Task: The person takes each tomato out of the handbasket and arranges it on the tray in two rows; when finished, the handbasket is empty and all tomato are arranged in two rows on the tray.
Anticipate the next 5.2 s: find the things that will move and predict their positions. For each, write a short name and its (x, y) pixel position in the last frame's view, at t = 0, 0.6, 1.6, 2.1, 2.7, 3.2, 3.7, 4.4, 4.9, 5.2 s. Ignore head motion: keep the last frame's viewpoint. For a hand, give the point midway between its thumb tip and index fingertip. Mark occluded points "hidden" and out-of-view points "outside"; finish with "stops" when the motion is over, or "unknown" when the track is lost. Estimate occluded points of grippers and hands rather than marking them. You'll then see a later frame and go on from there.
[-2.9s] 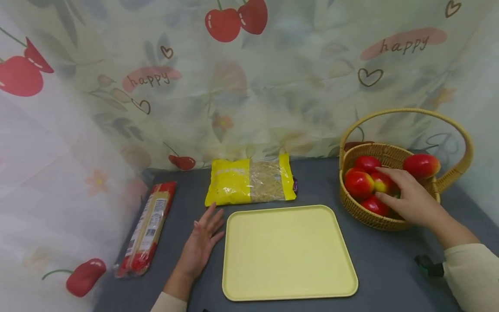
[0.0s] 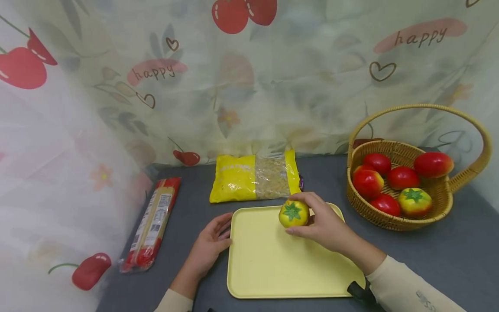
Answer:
yellow-red tomato with green stem: (294, 215) (265, 220) (243, 218) stops
right hand: (286, 212) (259, 216) (245, 211) (264, 207) (298, 203) (332, 176) (375, 159) (393, 162) (374, 169) (365, 173)

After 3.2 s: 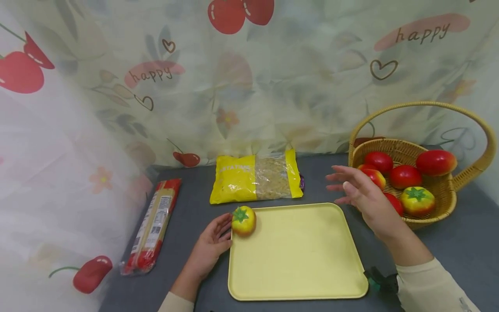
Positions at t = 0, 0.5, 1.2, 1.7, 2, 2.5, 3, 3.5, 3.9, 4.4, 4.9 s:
yellow-red tomato with green stem: (373, 179) (373, 179) (373, 179) (373, 179) (369, 183) (371, 182) (370, 179) (344, 183) (308, 195) (279, 205) (270, 216)
right hand: (333, 177) (376, 158) (395, 161) (376, 168) (367, 173) (368, 174) (370, 175) (342, 181) (305, 193) (277, 203) (268, 212)

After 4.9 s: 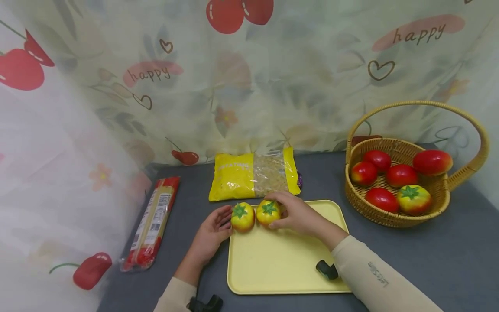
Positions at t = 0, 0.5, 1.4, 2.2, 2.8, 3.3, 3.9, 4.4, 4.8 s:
yellow-red tomato with green stem: (382, 200) (382, 200) (382, 200) (382, 200) (382, 200) (382, 200) (382, 200) (371, 189) (374, 181)
right hand: (266, 209) (265, 208) (294, 189) (345, 166) (376, 160) (380, 162) (362, 175) (358, 181) (369, 173)

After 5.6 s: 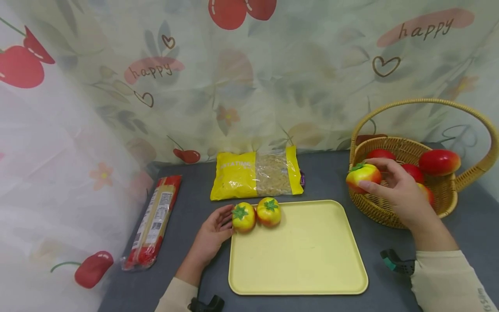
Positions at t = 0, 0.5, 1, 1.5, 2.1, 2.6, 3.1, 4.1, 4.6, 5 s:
yellow-red tomato with green stem: (363, 178) (343, 184) (324, 194) (305, 206) (296, 210) stops
right hand: (358, 172) (337, 181) (319, 189) (300, 201) (292, 207) (290, 207) (293, 204) (353, 175) (398, 161) (415, 160)

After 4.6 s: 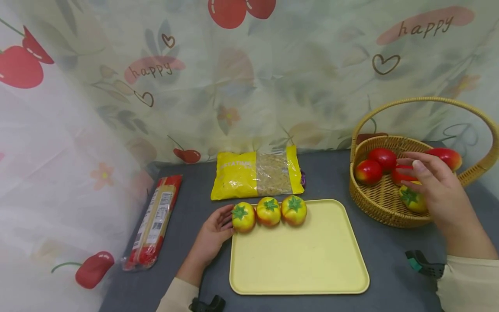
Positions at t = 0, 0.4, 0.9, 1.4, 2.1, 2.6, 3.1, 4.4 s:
yellow-red tomato with green stem: (415, 198) (415, 198) (402, 194) (388, 194) (389, 197) (389, 193) (400, 183) (345, 191)
right hand: (399, 159) (416, 158) (395, 171) (376, 187) (372, 193) (377, 190) (383, 178) (338, 190)

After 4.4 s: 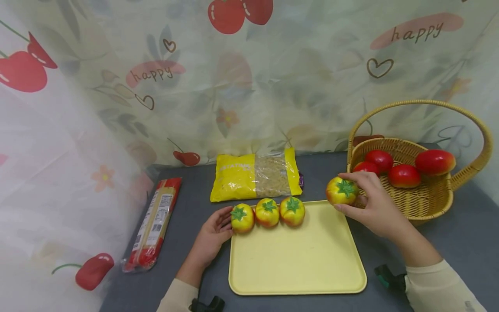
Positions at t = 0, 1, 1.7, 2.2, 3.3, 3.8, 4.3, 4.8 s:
yellow-red tomato with green stem: (342, 192) (323, 209) (319, 210) stops
right hand: (335, 190) (318, 206) (317, 206) (319, 204) (368, 167) (396, 151) (400, 152) (399, 156)

